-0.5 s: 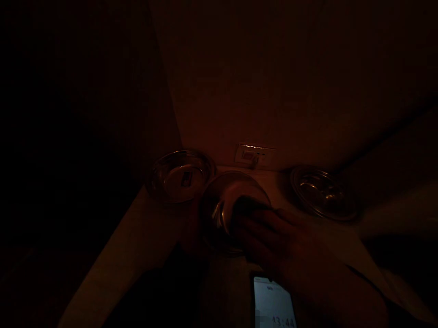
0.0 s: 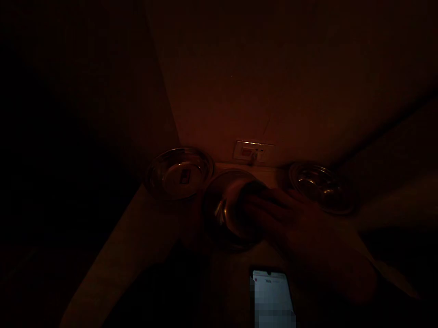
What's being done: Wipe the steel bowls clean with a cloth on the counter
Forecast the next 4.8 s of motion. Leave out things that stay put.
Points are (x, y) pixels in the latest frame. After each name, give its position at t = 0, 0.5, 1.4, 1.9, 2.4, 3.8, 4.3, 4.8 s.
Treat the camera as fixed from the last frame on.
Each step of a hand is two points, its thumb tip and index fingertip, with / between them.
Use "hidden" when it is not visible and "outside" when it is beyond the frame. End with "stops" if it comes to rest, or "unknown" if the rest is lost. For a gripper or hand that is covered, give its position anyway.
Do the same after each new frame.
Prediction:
dark cloth: (250, 193) (246, 201) (252, 188) (247, 197) (252, 190) (255, 189) (250, 195) (253, 190)
right hand: (256, 219)/(241, 213) (251, 225)/(237, 215) (248, 223)/(240, 211) (247, 228)/(239, 220) (250, 220)/(242, 210) (252, 217)/(245, 210) (250, 222)/(242, 216) (257, 215)/(248, 208)

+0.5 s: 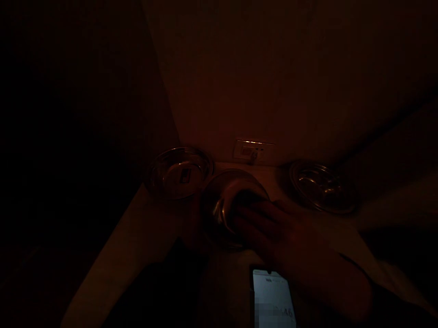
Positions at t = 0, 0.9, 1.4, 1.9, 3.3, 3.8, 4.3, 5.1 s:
round steel bowl: hidden hidden hidden (237, 211) (236, 212) (235, 213) (236, 211) (229, 207)
dark cloth: (246, 200) (251, 188) (246, 196) (251, 189) (254, 188) (250, 194) (253, 189) (260, 189)
right hand: (250, 224)/(237, 214) (247, 222)/(240, 210) (246, 228)/(238, 220) (250, 219)/(242, 210) (252, 217)/(244, 209) (250, 221)/(241, 215) (256, 214)/(248, 207) (260, 212)/(253, 206)

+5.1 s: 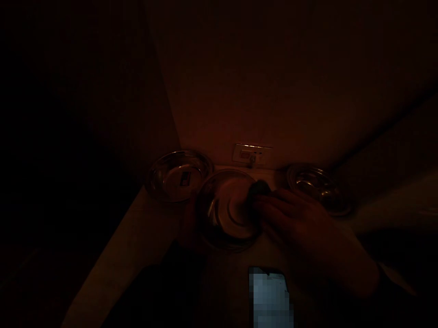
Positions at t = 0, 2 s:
right hand: (260, 214)/(252, 208) (254, 221)/(244, 214)

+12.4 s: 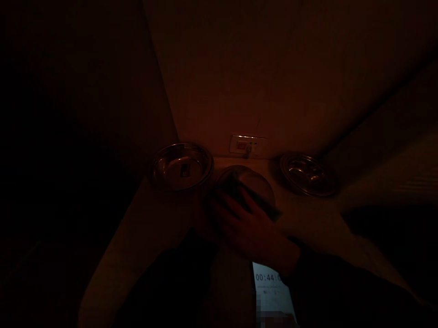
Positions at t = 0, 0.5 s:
left hand: (229, 195)/(225, 188) (247, 201)/(238, 191)
right hand: (221, 226)/(209, 211) (227, 233)/(213, 217)

